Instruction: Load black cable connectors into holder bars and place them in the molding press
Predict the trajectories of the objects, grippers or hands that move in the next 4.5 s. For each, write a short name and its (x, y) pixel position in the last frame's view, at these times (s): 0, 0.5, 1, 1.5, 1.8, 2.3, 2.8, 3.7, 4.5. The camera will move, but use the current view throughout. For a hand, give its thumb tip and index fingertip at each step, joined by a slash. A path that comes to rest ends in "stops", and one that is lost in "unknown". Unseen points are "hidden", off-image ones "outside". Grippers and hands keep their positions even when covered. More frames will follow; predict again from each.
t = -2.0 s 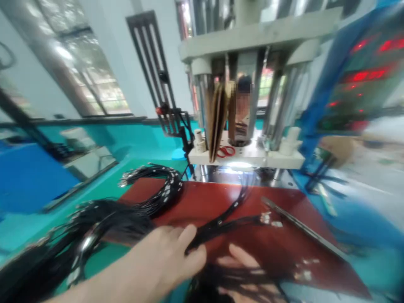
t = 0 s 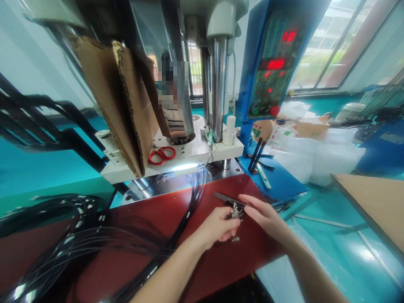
metal holder bar: (246, 209) (246, 214) (240, 209) (239, 208) (238, 209) (242, 206) (239, 205) (240, 207) (234, 209)
left hand: (241, 224)/(237, 224) (239, 225)/(232, 230) (242, 230)/(239, 233) (243, 229)/(239, 232) (241, 228)/(237, 231) (234, 218)/(232, 220) (238, 224)/(237, 228) (237, 217)/(232, 217) (231, 215)/(229, 217)
right hand: (248, 209)/(240, 199) (252, 229)/(252, 230) (247, 216)/(240, 208) (245, 216)/(239, 207) (243, 217)/(237, 207) (247, 218)/(243, 208) (245, 219)/(241, 209) (245, 220)/(241, 209) (240, 221)/(236, 209)

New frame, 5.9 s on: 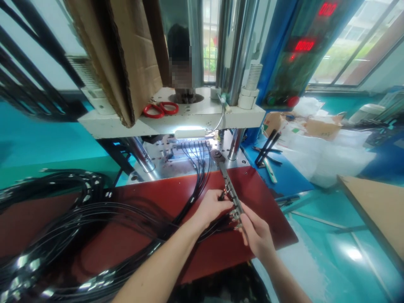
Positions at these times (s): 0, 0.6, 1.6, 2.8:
left hand: (235, 203)/(229, 204) (231, 193)/(223, 199) (218, 180)/(222, 185) (217, 186)/(215, 193)

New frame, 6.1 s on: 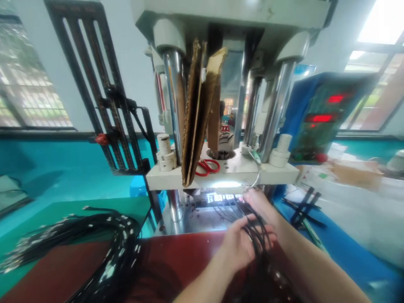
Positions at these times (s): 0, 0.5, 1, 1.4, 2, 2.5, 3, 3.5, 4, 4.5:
metal holder bar: hidden (254, 221) (321, 253) (333, 289) hidden hidden hidden (286, 256) stops
bundle of black cables with connectors: (258, 240) (280, 275) outside outside outside outside outside (198, 247) (40, 164) (107, 218)
left hand: (248, 217)/(258, 217) (292, 255)/(300, 272) outside outside outside outside (315, 302)/outside (183, 205)/(191, 206) outside (97, 203)/(90, 206)
right hand: (244, 183)/(241, 186) (297, 217)/(292, 220) (368, 261)/(360, 259) outside (333, 288)/(317, 284) (330, 287)/(333, 301) (329, 283)/(315, 276) outside outside outside/(218, 300)

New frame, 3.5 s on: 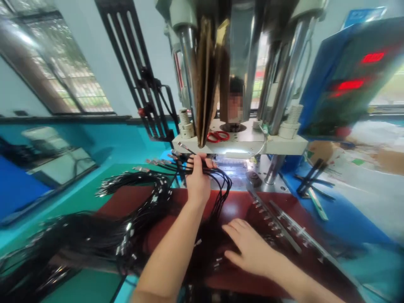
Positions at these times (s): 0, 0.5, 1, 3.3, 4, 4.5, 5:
bundle of black cables with connectors: (211, 244) (210, 224) (204, 222) (196, 182) (219, 186) stops
bundle of black cables with connectors: (205, 171) (110, 126) (151, 168) (149, 164) stops
left hand: (197, 153)/(203, 156) (71, 119)/(78, 116) (142, 160)/(138, 162) (212, 178)/(215, 181) unknown
right hand: (230, 251)/(224, 230) (228, 232)/(225, 230) (227, 233)/(222, 224) (243, 158)/(246, 162) (239, 170)/(236, 168) (244, 169)/(239, 167) (243, 171)/(237, 170)

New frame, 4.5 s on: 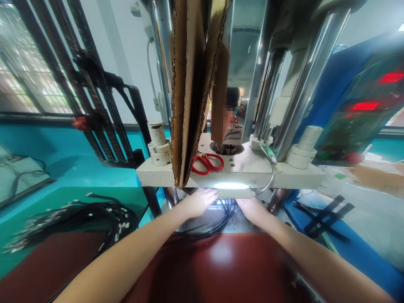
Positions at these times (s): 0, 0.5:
left hand: (208, 202)/(218, 199) (221, 201)/(224, 198)

